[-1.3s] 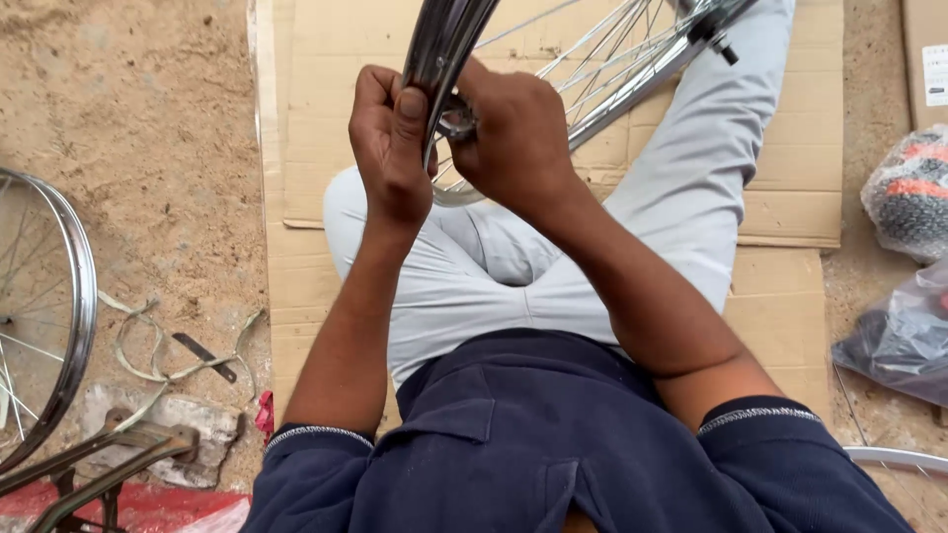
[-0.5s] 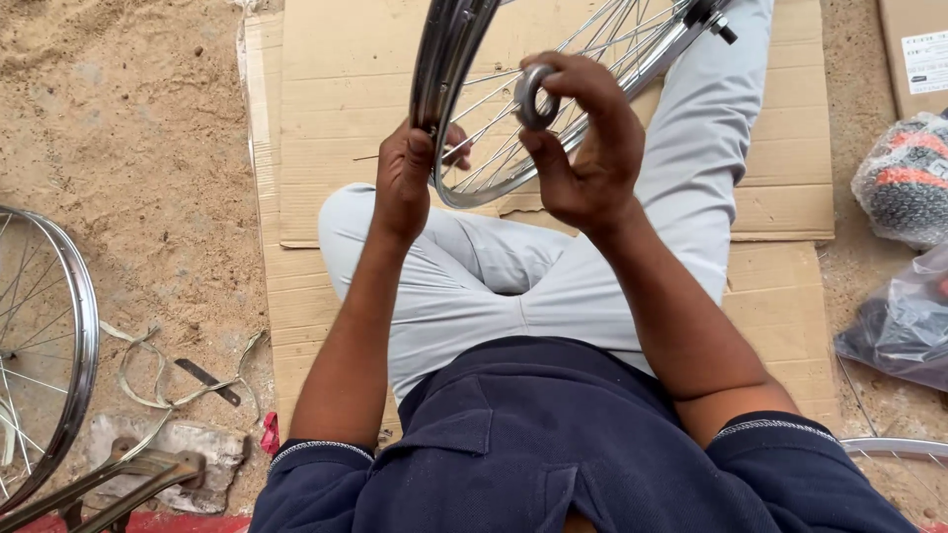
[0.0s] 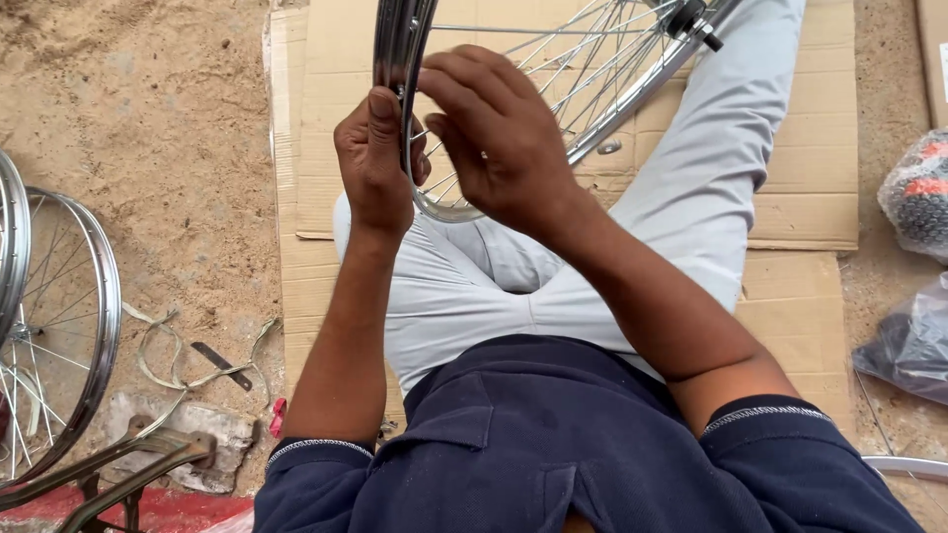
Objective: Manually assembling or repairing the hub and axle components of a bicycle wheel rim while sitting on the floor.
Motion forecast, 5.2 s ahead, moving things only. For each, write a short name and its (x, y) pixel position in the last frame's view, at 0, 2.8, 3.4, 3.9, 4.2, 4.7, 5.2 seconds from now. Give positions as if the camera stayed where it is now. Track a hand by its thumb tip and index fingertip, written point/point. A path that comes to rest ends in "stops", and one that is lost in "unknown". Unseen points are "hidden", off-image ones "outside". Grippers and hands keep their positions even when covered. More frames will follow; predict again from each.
chrome spoked bicycle wheel: (570, 59) (480, 151) (460, 143) (440, 135) (451, 144) (436, 161) (430, 165)
ring-shaped metal spoke wrench: (609, 147) (609, 147) (580, 174) (533, 163) (425, 137) (343, 146) (314, 154)
left hand: (380, 103)/(413, 144) (578, 79)/(603, 132) unknown
right hand: (427, 116)/(418, 76) (620, 147)/(626, 131) (575, 191)/(570, 165) unknown

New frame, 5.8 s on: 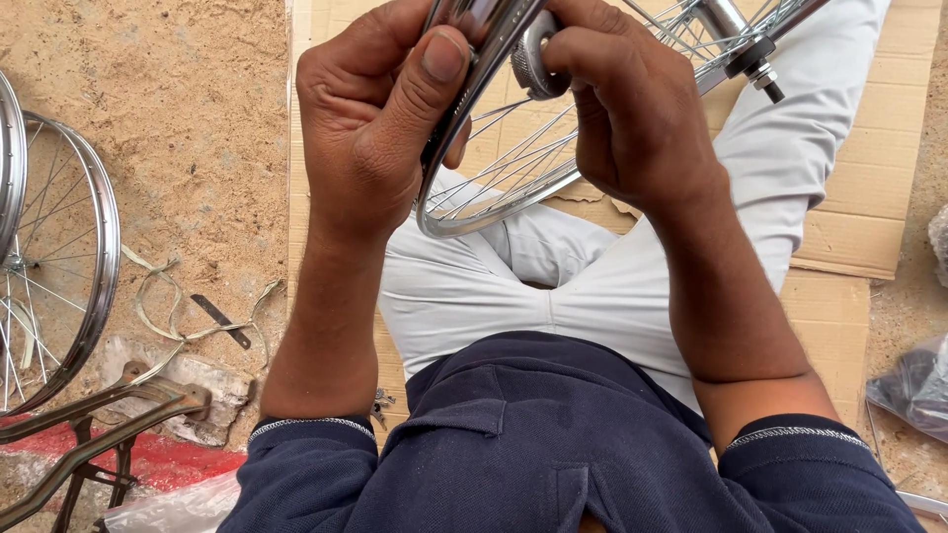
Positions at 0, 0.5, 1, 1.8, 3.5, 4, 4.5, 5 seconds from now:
chrome spoked bicycle wheel: (533, 118) (508, 93) (541, 85) (537, 109) (532, 151) (525, 144) (520, 139) (550, 99)
ring-shaped metal spoke wrench: (539, 58) (511, 28) (494, 42) hidden hidden hidden hidden (575, 187)
left hand: (439, 53)/(470, 34) (436, 35)/(454, 10) (431, 32)/(398, 35) (465, 21)/outside (484, 73)/(475, 5) unknown
right hand: (557, 54)/(557, 51) (543, 10)/(505, 5) (451, 47)/outside (528, 31)/outside unknown

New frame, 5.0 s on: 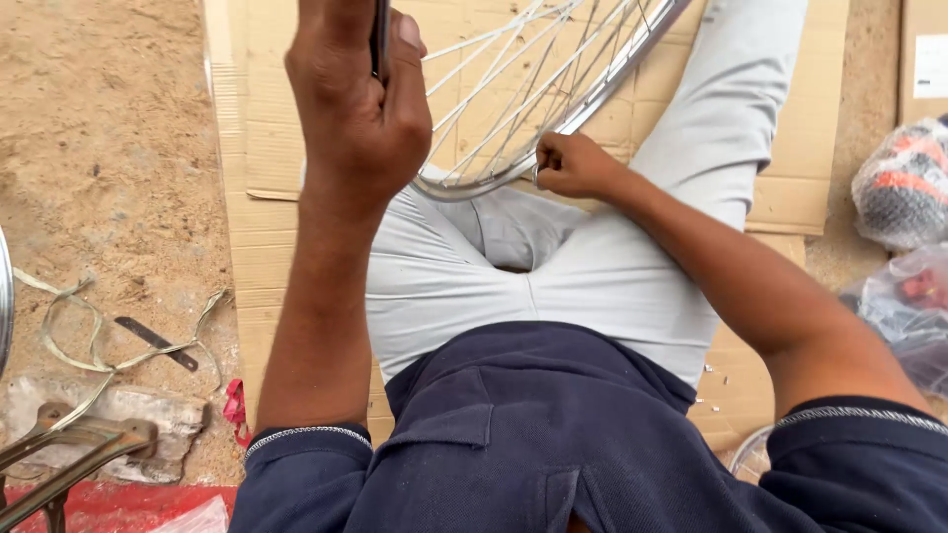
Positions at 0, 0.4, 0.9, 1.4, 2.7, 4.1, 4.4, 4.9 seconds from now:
chrome spoked bicycle wheel: (518, 74) (491, 95) (504, 84) (484, 69) outside (644, 6) outside outside
ring-shaped metal spoke wrench: (538, 166) (537, 19) (527, 11) (532, 18) (491, 42) (478, 30) (486, 32) (509, 7)
left hand: (395, 20)/outside (382, 66)/outside (413, 103)/outside (419, 109)/(394, 27) (433, 116)/(419, 37) (426, 113)/(423, 7) (426, 108)/(429, 18) (439, 90)/outside
right hand: (548, 169)/(546, 161) (551, 34)/(536, 1) (519, 61)/outside (516, 72)/outside (501, 20)/outside (454, 13)/outside (462, 2)/outside (465, 34)/outside

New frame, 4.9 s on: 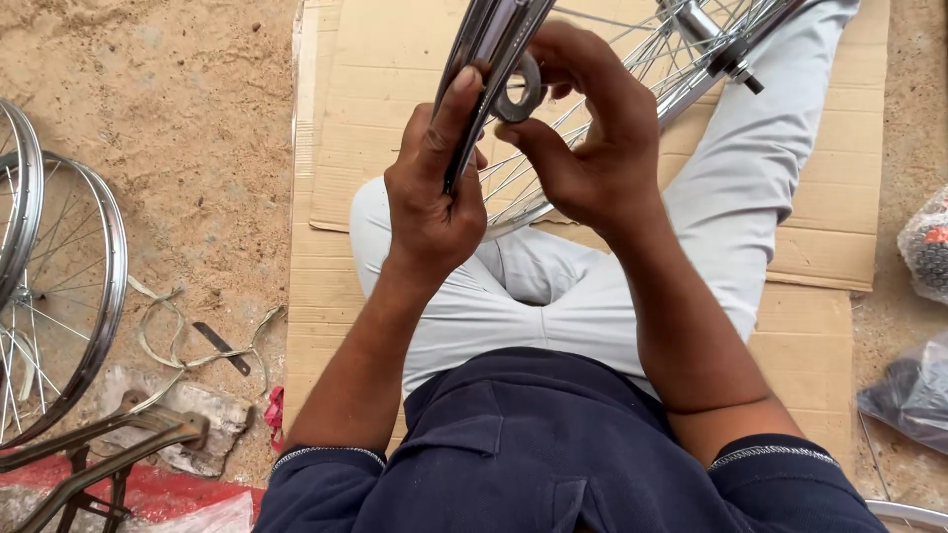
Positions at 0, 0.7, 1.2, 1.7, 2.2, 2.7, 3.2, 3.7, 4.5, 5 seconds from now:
chrome spoked bicycle wheel: (637, 59) (656, 25) (641, 29) (660, 16) (639, 54) (644, 52) (656, 62) (657, 92) (619, 91) (641, 65)
ring-shaped metal spoke wrench: (517, 87) (585, 93) (516, 78) (519, 85) (486, 69) (486, 77) (489, 76) (508, 27) (474, 61) (490, 93)
left hand: (461, 148)/(461, 74) (495, 147)/(507, 84) (461, 123)/(473, 46) (470, 140)/(484, 61) (449, 124)/(449, 57) (455, 133)/(450, 69) (448, 129)/(457, 54) (478, 106)/(464, 11) (438, 111)/(448, 32) (447, 129)/(463, 34)
right hand: (482, 106)/(493, 51) (584, 108)/(622, 48) (492, 32)/(500, 19) (501, 35)/(501, 11) (471, 49)/(482, 37) (475, 62)/(487, 45) (472, 58)/(484, 20) (516, 65)/(525, 26) (476, 61)/(484, 26) (482, 97)/(507, 47)

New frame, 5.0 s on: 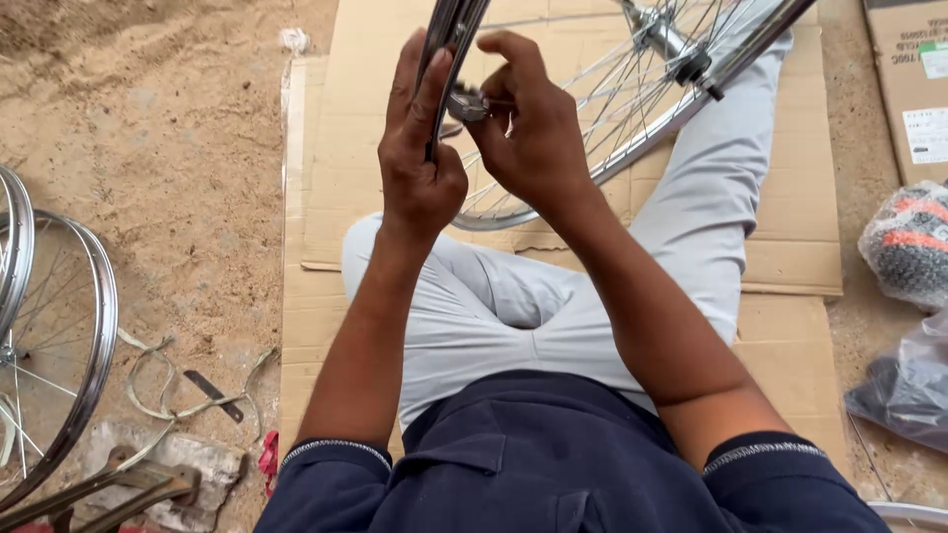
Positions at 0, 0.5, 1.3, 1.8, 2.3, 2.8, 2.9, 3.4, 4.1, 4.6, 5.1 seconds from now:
chrome spoked bicycle wheel: (607, 74) (621, 37) (611, 39) (620, 43) (634, 59) (514, 109) (538, 106) (527, 150) (552, 117) (542, 127) (592, 89)
ring-shaped metal spoke wrench: (468, 105) (467, 86) (482, 101) (486, 86) (508, 36) (564, 184) (570, 200) (591, 254) (533, 208) (501, 96) (492, 113)
left hand: (429, 142)/(440, 51) (427, 133)/(438, 49) (447, 132)/(458, 57) (453, 122)/(464, 45) (457, 130)/(452, 58) (443, 126)/(445, 62) (438, 128)/(441, 62) (426, 97)/(425, 126) (431, 106)/(428, 56) (432, 147)/(427, 89) (437, 147)/(436, 90)
right hand: (460, 110)/(481, 62) (456, 108)/(469, 79) (476, 88)/(482, 59) (470, 136)/(486, 78) (504, 59)/(525, 16) (536, 40)/(542, 33) (565, 30)/(573, 20) (599, 246)/(606, 226) (535, 234)/(520, 203) (479, 125)/(519, 67) (491, 124)/(494, 84)

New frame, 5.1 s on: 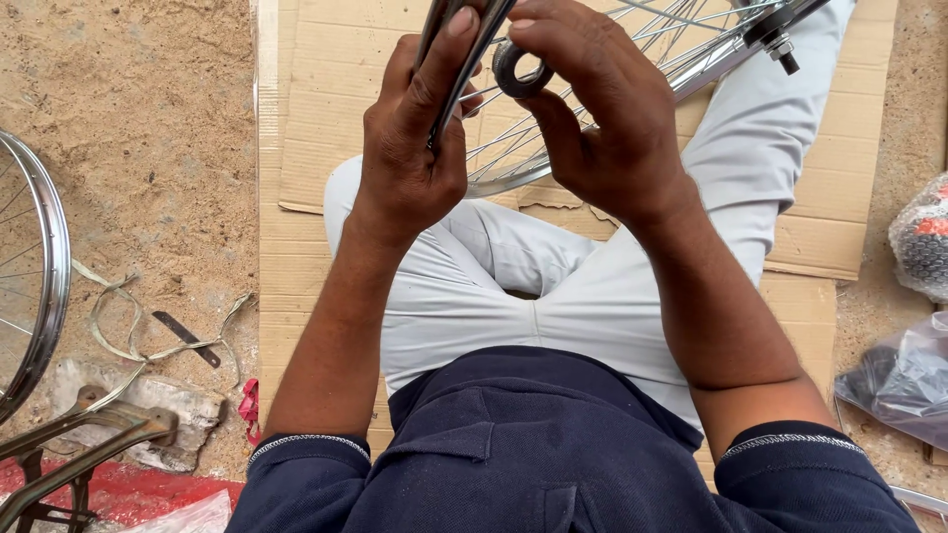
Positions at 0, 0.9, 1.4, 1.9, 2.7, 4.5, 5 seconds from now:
chrome spoked bicycle wheel: (644, 44) (646, 55) (629, 58) (648, 25) (654, 56) (621, 74) (562, 58)
ring-shaped metal spoke wrench: (523, 67) (493, 18) (486, 30) (480, 32) (502, 29) hidden hidden
left hand: (449, 101)/(458, 33) (439, 91)/outside (441, 86)/(446, 4) (440, 89)/(447, 2) (447, 96)/(465, 8) (436, 70)/outside (427, 72)/outside
right hand: (518, 79)/(531, 31) (477, 19)/(497, 21) (468, 25)/outside (475, 63)/outside (463, 31)/(495, 9) unknown

